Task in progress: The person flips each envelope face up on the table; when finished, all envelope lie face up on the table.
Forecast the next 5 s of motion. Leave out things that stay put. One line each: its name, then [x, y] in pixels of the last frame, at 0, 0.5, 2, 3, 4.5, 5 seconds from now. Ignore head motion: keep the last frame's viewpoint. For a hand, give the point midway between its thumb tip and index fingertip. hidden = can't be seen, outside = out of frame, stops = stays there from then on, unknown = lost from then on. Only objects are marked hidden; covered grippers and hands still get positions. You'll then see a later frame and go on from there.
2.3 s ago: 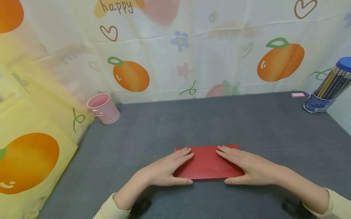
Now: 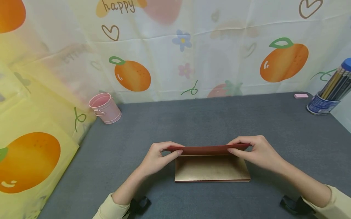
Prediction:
red envelope: [207, 150] [207, 148] [194, 132] [157, 117] [148, 117] [148, 118]
left hand: [180, 151] [177, 149] [165, 142] [127, 123] [123, 123] [124, 123]
right hand: [225, 149] [227, 147] [215, 139] [176, 121] [167, 116] [170, 117]

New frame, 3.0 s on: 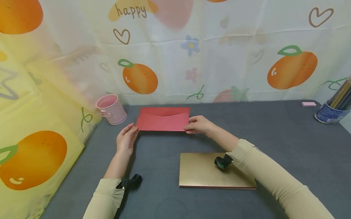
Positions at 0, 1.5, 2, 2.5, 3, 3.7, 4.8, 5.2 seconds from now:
red envelope: [163, 119] [155, 119] stops
gold envelope: [214, 171] [214, 171] [214, 171] [214, 171] [214, 171] [214, 171] [223, 165] [221, 160]
left hand: [133, 124] [129, 125] [130, 124] [162, 129] [193, 165] [192, 177] [189, 168] [187, 162]
right hand: [181, 125] [173, 119] [176, 120] [196, 140] [216, 167] [229, 174] [235, 166] [234, 161]

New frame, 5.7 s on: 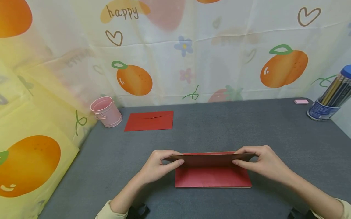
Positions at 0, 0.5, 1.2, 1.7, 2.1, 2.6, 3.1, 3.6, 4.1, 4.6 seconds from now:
gold envelope: [211, 160] [211, 160] [211, 160] [210, 156] [208, 146] [206, 132] [203, 124] [202, 120] stops
left hand: [181, 160] [179, 163] [178, 165] [177, 163] [174, 155] [173, 137] [174, 129] [173, 125] stops
right hand: [230, 159] [231, 161] [231, 162] [232, 161] [230, 154] [229, 139] [224, 126] [222, 120] stops

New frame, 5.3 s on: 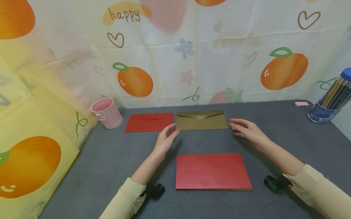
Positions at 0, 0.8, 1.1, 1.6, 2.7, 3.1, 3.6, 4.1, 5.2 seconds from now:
red envelope: [212, 172] [212, 172] [212, 172] [212, 172] [213, 169] [213, 165] [212, 160] [212, 160] [215, 148]
left hand: [175, 127] [188, 166] [190, 176] [187, 175] [187, 174] [185, 167] [181, 161] [181, 161] [180, 158]
right hand: [227, 122] [226, 159] [224, 171] [226, 175] [226, 173] [230, 165] [231, 162] [231, 161] [238, 154]

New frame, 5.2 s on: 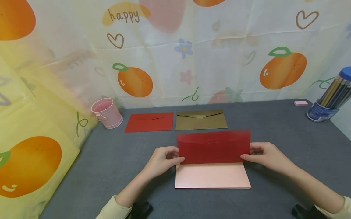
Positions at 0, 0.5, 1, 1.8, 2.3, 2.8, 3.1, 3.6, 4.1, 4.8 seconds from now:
red envelope: [214, 147] [230, 128] [251, 118] [256, 117] stops
pale pink envelope: [212, 172] [212, 172] [212, 172] [212, 172] [212, 172] [212, 172] [212, 172] [212, 172] [214, 169] [216, 158]
left hand: [180, 157] [195, 133] [216, 120] [221, 114] [224, 117] [218, 133] [212, 152] unknown
right hand: [237, 154] [254, 134] [273, 120] [279, 118] [283, 118] [253, 126] [231, 147] [224, 174] [223, 174] [229, 165]

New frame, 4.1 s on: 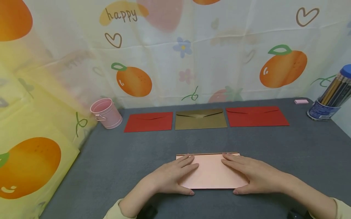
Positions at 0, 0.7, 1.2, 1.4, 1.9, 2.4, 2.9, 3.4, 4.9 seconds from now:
pale pink envelope: [212, 171] [212, 161] [210, 159] [209, 160] [207, 159] [193, 153] [164, 146] [143, 148] [141, 147]
left hand: [193, 178] [187, 167] [184, 157] [183, 157] [175, 158] [161, 150] [134, 138] [117, 139] [124, 137]
right hand: [222, 174] [228, 165] [229, 158] [229, 158] [229, 157] [215, 150] [187, 140] [167, 144] [169, 134]

